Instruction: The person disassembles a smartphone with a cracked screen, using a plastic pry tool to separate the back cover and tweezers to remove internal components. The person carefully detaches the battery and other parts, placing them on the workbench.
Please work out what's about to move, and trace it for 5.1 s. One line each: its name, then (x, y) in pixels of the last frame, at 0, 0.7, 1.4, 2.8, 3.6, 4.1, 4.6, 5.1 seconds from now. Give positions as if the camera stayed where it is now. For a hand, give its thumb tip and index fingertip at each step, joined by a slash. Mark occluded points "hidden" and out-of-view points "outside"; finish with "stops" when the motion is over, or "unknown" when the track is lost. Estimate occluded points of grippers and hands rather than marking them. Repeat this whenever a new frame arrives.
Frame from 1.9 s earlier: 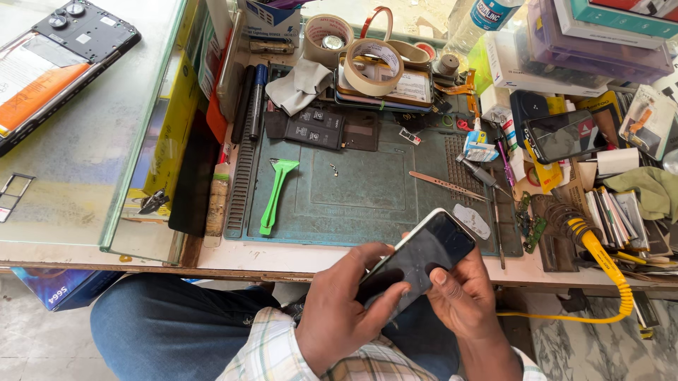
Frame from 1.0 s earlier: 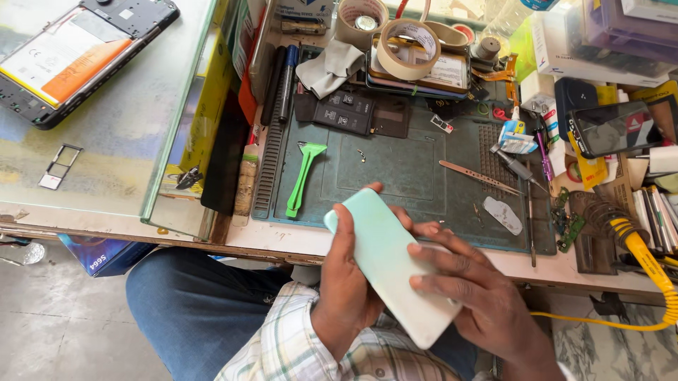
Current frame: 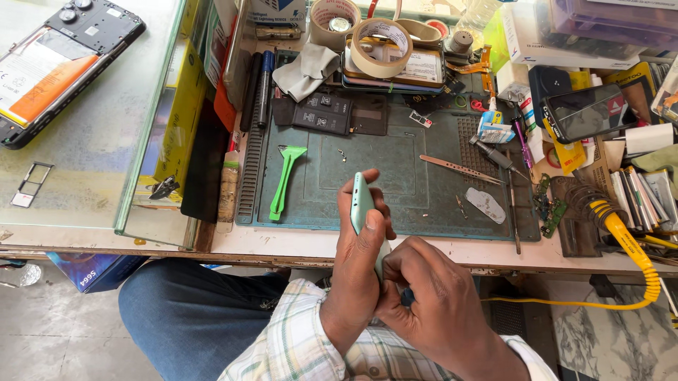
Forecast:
mint green smartphone with cracked screen: (369, 231) (344, 222) (370, 236) (409, 280) (405, 275) (393, 268) (398, 268) (381, 255)
left hand: (372, 211)/(375, 171) (307, 184)/(312, 157) (316, 188)/(336, 174) (377, 264)/(429, 281) (374, 258)/(430, 274) (358, 250)/(421, 255) (345, 243)/(422, 265) (326, 245)/(389, 249)
right hand: (368, 290)/(397, 272) (457, 245)/(473, 261) (419, 291)/(441, 233) (474, 233)/(415, 219) (475, 228)/(407, 216) (447, 260)/(426, 201) (411, 260)/(443, 194) (397, 286)/(391, 253)

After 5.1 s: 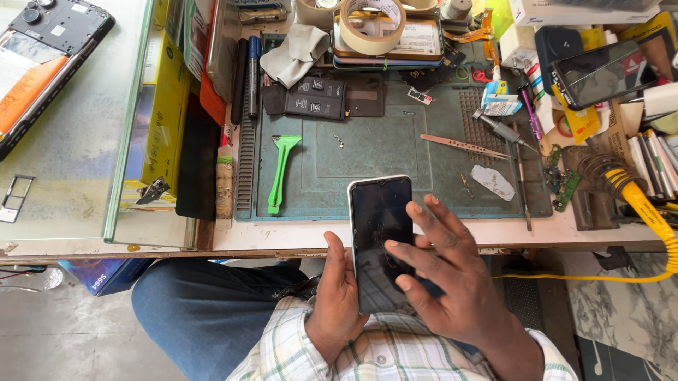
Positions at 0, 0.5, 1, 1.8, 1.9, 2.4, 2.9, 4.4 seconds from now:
mint green smartphone with cracked screen: (382, 246) (381, 250) (383, 249) (376, 246) (378, 246) (392, 254) (394, 264) (391, 268)
left hand: (325, 238)/(390, 238) (325, 244)/(394, 245) (325, 242)/(393, 239) (320, 237)/(399, 235) (322, 234)/(404, 234) (358, 246)/(413, 243) (358, 249)/(416, 252) (357, 247)/(423, 249)
right hand: (398, 277)/(389, 244) (392, 279)/(388, 239) (389, 294)/(380, 260) (414, 266)/(401, 248) (429, 265)/(418, 242) (441, 240)/(435, 182) (437, 247)/(422, 195) (445, 241)/(413, 200)

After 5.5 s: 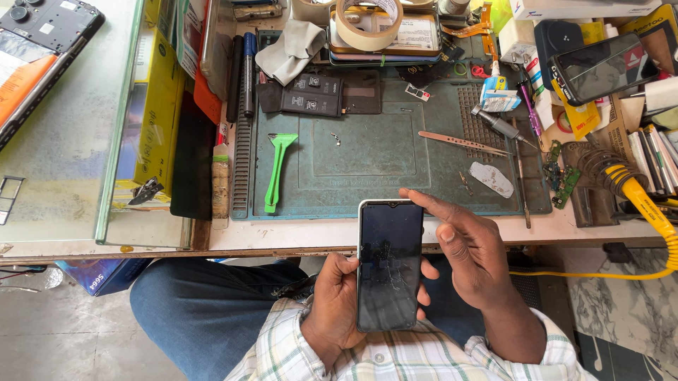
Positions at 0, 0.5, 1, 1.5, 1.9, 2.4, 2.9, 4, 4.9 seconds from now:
mint green smartphone with cracked screen: (389, 265) (390, 268) (388, 269) (388, 270) (387, 271) (385, 271) (383, 273) (363, 273) (365, 302)
left hand: (358, 254)/(416, 249) (359, 256)/(417, 247) (357, 252)/(416, 248) (355, 250)/(418, 253) (347, 236)/(417, 243) (338, 237)/(413, 243) (331, 239)/(412, 254) (330, 266)/(326, 244) (337, 289)/(333, 277)
right hand: (444, 230)/(420, 198) (444, 230)/(419, 198) (440, 239)/(418, 203) (441, 231)/(417, 204) (434, 228)/(415, 201) (431, 229)/(414, 203) (426, 234)/(413, 207) (406, 302)/(395, 263) (462, 284)/(451, 258)

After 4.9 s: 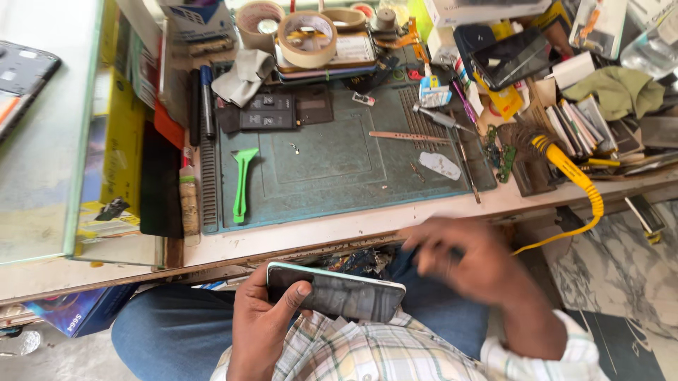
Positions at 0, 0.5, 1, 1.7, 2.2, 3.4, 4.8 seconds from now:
mint green smartphone with cracked screen: (336, 292) (340, 292) (348, 301) (342, 311) (344, 315) (347, 317) (357, 314)
flat grey pry card: (440, 165) (437, 164) (441, 161) (441, 160) (440, 192) (426, 326) (428, 325)
left hand: (306, 283)/(304, 274) (310, 288)/(307, 278) (319, 305)/(315, 287) (315, 300)/(312, 294) (320, 304)/(317, 295) (335, 310)/(329, 294) (353, 304)/(338, 288)
right hand: (418, 258)/(406, 237) (431, 175)/(437, 159) (439, 166)/(440, 147) (434, 165)/(431, 143) (433, 201)/(432, 186) (410, 336)/(407, 322) (410, 331)/(408, 319)

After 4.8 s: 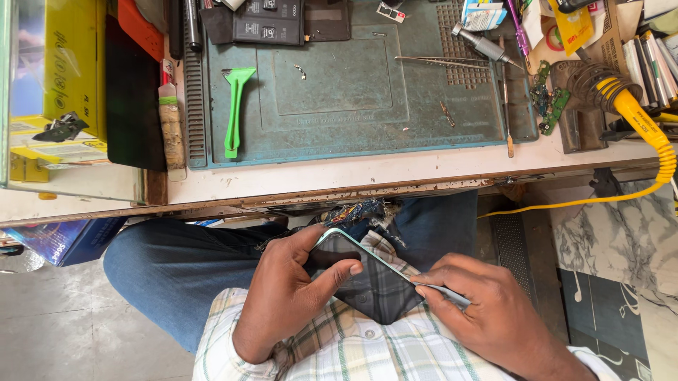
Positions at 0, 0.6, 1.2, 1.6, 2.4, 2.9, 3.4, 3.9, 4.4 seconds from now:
mint green smartphone with cracked screen: (366, 275) (369, 275) (363, 274) (365, 279) (364, 281) (364, 282) (371, 287) (385, 291) (402, 293)
flat grey pry card: (442, 291) (458, 283) (456, 294) (449, 301) (449, 307) (448, 320) (435, 310) (433, 296) (435, 259)
left hand: (363, 264)/(346, 245) (355, 266)/(335, 256) (346, 265)/(341, 254) (354, 271)/(346, 262) (354, 276)/(347, 266) (353, 278)/(346, 267) (374, 283)/(352, 272) (389, 296)/(371, 272) (409, 298)/(402, 252)
right hand: (422, 295)/(419, 282) (434, 284)/(432, 269) (433, 298)/(430, 283) (427, 304)/(423, 292) (425, 307)/(425, 288) (423, 309)/(428, 297) (413, 302)/(415, 286) (402, 278)/(405, 257) (413, 259)/(413, 238)

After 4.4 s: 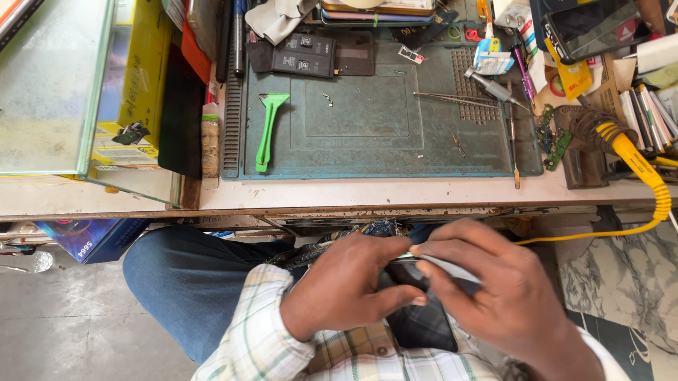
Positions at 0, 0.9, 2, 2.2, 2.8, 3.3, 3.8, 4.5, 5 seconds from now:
mint green smartphone with cracked screen: (415, 298) (452, 271) (456, 286) (455, 289) (457, 300) (452, 294) (447, 273) (360, 175) (357, 146)
flat grey pry card: (447, 268) (494, 236) (499, 259) (494, 272) (463, 276) (442, 252) (468, 216) (467, 248) (455, 225)
left hand: (422, 303)/(416, 261) (453, 315)/(423, 213) (448, 331)/(432, 231) (448, 335)/(432, 236) (450, 340)/(424, 244) (455, 333)/(425, 248) (458, 318)/(417, 246) (378, 161)/(355, 157) (385, 138)/(346, 119)
right hand: (427, 267)/(428, 248) (476, 246)/(471, 231) (480, 266)/(488, 243) (479, 271)/(480, 251) (483, 279)/(455, 254) (445, 263)/(435, 250) (450, 230)/(449, 220) (442, 248)/(447, 236) (428, 217)/(437, 210)

